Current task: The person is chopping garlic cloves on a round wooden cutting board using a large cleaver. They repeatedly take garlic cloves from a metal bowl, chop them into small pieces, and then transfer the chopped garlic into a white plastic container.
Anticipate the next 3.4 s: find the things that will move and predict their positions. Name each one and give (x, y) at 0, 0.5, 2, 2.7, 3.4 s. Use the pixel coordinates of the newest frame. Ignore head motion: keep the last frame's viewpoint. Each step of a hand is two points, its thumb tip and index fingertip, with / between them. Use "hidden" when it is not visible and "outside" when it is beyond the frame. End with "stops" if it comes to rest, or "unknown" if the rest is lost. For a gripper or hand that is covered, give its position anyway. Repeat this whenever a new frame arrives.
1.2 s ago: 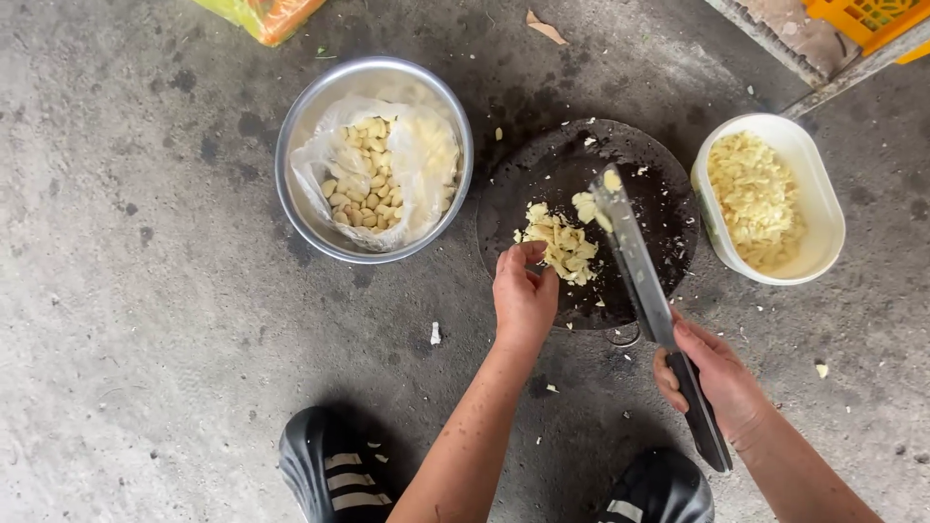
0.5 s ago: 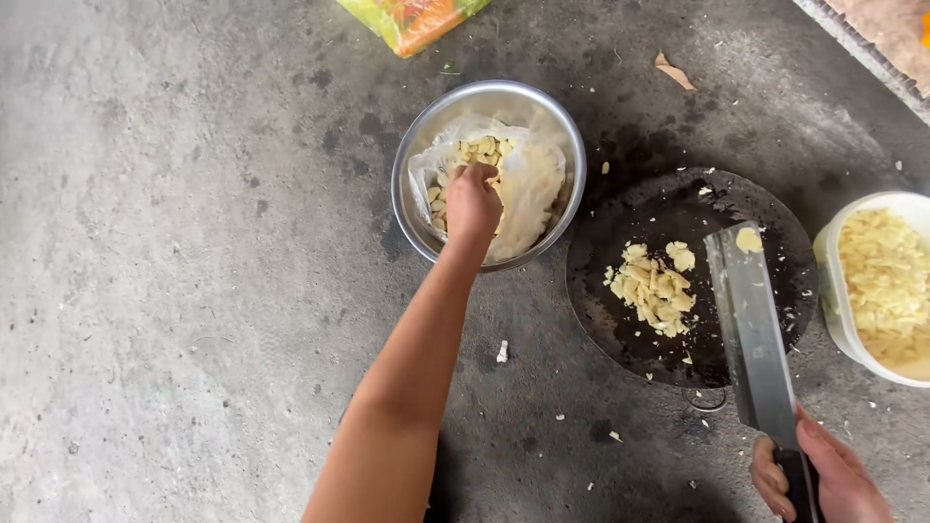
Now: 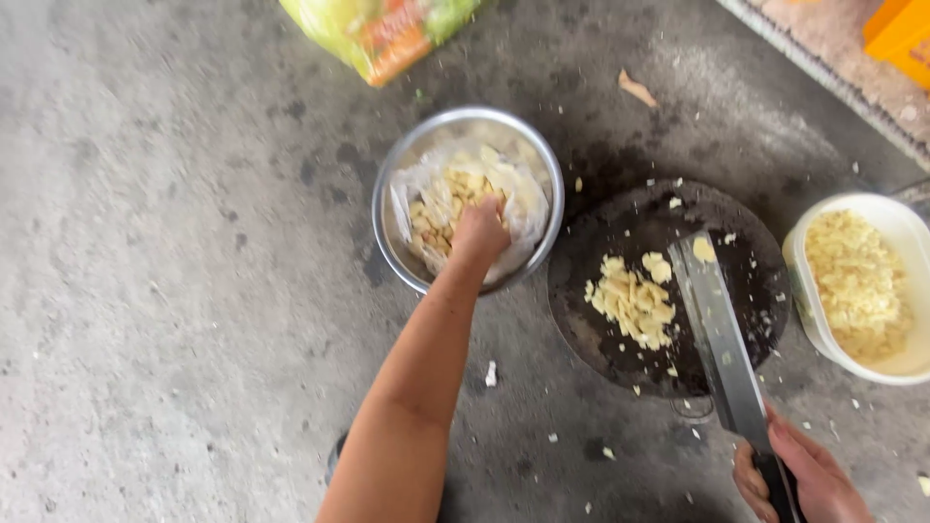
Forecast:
large steel cleaver with black handle: (728, 356) (740, 360) (749, 336) (718, 364) (770, 361)
handful of peeled garlic cloves: (487, 208) (477, 213) (618, 324) (631, 308) (707, 304)
left hand: (491, 229)/(500, 220) (479, 186)/(485, 181) (644, 332)/(638, 327) (640, 314)/(634, 300) (708, 312)/(695, 308)
right hand: (762, 420)/(728, 413) (769, 427)/(749, 381) (752, 420)/(758, 374) (747, 419)/(725, 376) (807, 426)/(770, 384)

